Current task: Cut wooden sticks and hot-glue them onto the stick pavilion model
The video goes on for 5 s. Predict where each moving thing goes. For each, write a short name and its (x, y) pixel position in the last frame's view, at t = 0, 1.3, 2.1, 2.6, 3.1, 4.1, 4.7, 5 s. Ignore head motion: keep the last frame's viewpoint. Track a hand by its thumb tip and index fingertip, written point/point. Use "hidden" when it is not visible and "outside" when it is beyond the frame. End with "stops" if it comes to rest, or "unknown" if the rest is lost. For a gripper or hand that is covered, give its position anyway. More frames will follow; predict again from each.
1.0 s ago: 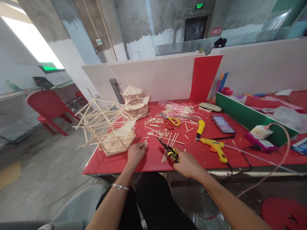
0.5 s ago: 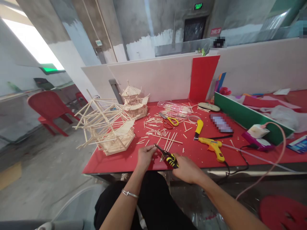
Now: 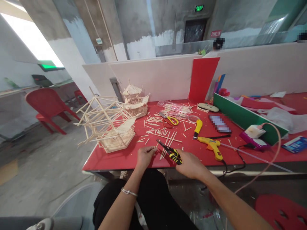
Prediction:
yellow and black snips: (173, 154) (174, 133) (181, 148) (181, 148) (175, 149) (167, 151) (166, 157) (164, 156)
long thin wooden stick: hidden (164, 148) (160, 148) (158, 148) (154, 135) (156, 139) (153, 136) (154, 136)
right hand: (180, 165)/(176, 156) (177, 144)/(178, 137) (188, 159)/(187, 150) (188, 159)/(187, 151) (179, 162)/(173, 148) (171, 160)/(170, 147) (172, 170)/(171, 153) (169, 169)/(169, 154)

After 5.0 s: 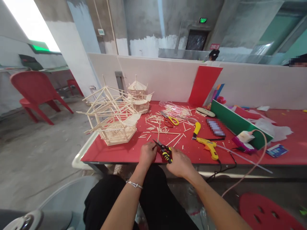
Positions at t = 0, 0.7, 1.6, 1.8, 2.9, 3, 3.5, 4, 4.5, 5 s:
yellow and black snips: (166, 152) (166, 153) (168, 152) (168, 153) (169, 157) (168, 156) (168, 148) (176, 147) (172, 148) (171, 149)
long thin wooden stick: (159, 132) (159, 132) (173, 129) (172, 129) (164, 126) (163, 125) (164, 123) (164, 123) (166, 129) (163, 129)
short wooden stick piece: hidden hidden (155, 143) (154, 142) (150, 140) (149, 140) (144, 136) (156, 139) hidden hidden
left hand: (155, 147)/(157, 151) (156, 147)/(157, 151) (158, 142)/(154, 150) (158, 143)/(153, 150) (151, 140)/(153, 143) (149, 140)/(151, 143) (148, 136)/(148, 138) (160, 139)/(158, 143) (160, 143)/(159, 144) (158, 145)/(160, 148)
right hand: (171, 164)/(170, 151) (170, 165)/(170, 154) (172, 166)/(167, 151) (171, 168)/(165, 153) (174, 175)/(163, 162) (174, 173)/(162, 161) (172, 159)/(164, 153) (178, 159)/(171, 150) (176, 157)/(174, 149) (175, 157)/(173, 149)

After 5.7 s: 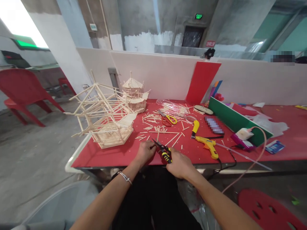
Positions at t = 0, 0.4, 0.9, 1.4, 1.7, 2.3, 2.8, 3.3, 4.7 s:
long thin wooden stick: (158, 135) (160, 137) (159, 138) (160, 136) (160, 134) (160, 130) (158, 126) (156, 130) (155, 135)
short wooden stick piece: hidden hidden hidden hidden hidden (150, 139) (148, 136) (142, 133) hidden
left hand: (155, 147)/(154, 152) (157, 145)/(155, 151) (159, 145)/(157, 147) (156, 145)/(157, 148) (156, 144)/(157, 147) (155, 138)/(151, 145) (149, 135)/(150, 141) (147, 132)/(146, 135) (157, 142)/(157, 145)
right hand: (172, 165)/(170, 155) (171, 163)/(171, 154) (168, 162)/(170, 153) (170, 164)/(170, 154) (170, 161)/(169, 152) (168, 161)/(163, 149) (170, 169)/(160, 159) (170, 159)/(165, 152) (173, 158)/(170, 150)

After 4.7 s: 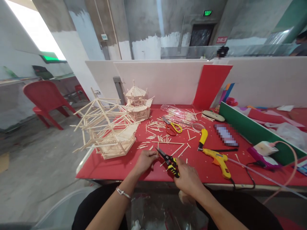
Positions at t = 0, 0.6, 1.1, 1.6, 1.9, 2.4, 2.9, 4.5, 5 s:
yellow and black snips: (171, 164) (170, 166) (172, 160) (172, 150) (172, 147) (171, 144) stops
long thin wooden stick: (158, 146) (157, 148) (159, 144) (158, 137) (162, 134) (160, 132) (159, 131) (161, 133) (162, 132)
left hand: (160, 155)/(160, 158) (159, 157)/(160, 159) (160, 149)/(161, 154) (161, 142)/(164, 144) (161, 139)/(163, 141) (160, 137)/(162, 139) (159, 137)/(160, 138) (159, 139)/(161, 138) (159, 140)/(162, 140)
right hand: (177, 174)/(174, 164) (180, 178)/(175, 168) (180, 172)/(174, 160) (178, 158)/(174, 151) (178, 155)/(173, 146) (175, 152)/(172, 146) (172, 151)/(172, 146) stops

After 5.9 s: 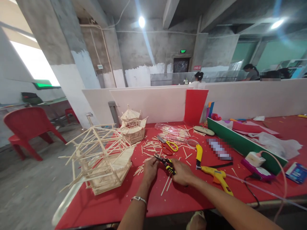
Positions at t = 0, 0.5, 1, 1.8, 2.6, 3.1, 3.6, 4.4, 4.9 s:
yellow and black snips: (168, 165) (169, 166) (168, 165) (170, 185) (174, 177) (176, 174) (186, 174) (184, 174) (175, 162)
long thin wooden stick: (160, 153) (160, 155) (159, 154) (154, 163) hidden hidden hidden hidden hidden
thin wooden stick: (166, 184) (166, 184) (166, 184) (166, 184) (166, 184) (166, 184) (166, 184) (175, 170) (170, 170)
short wooden stick piece: hidden hidden hidden (149, 169) (149, 165) (156, 160) hidden hidden hidden
left hand: (158, 162)/(161, 163) (158, 162)/(161, 163) (158, 161)/(160, 163) (153, 170)/(153, 175) (150, 164)/(150, 163) (158, 160)/(157, 167) (167, 176)/(166, 177) (169, 175)/(165, 169) (164, 175)/(163, 175)
right hand: (173, 174)/(171, 167) (172, 174)/(168, 164) (171, 175)/(169, 166) (176, 205)/(166, 193) unknown

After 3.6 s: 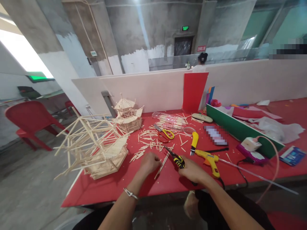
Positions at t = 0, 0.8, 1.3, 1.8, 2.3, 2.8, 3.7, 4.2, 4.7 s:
yellow and black snips: (178, 160) (176, 161) (169, 149) (169, 149) (162, 146) (155, 144) (165, 165) (160, 165) (160, 166)
thin wooden stick: (164, 164) (167, 159) (162, 158) (161, 159) (153, 147) (144, 142) (146, 145) (146, 145) (148, 146)
left hand: (160, 162)/(159, 164) (162, 161)/(159, 156) (157, 162)/(157, 161) (151, 164)/(154, 163) (151, 155)/(153, 157) unknown
right hand: (182, 172)/(180, 165) (181, 172)/(179, 166) (170, 161)/(169, 150) (170, 159)/(174, 144) (157, 153)/(156, 142) (154, 154)/(150, 141) (171, 174)/(166, 160) (165, 175)/(162, 164) (166, 175)/(164, 165)

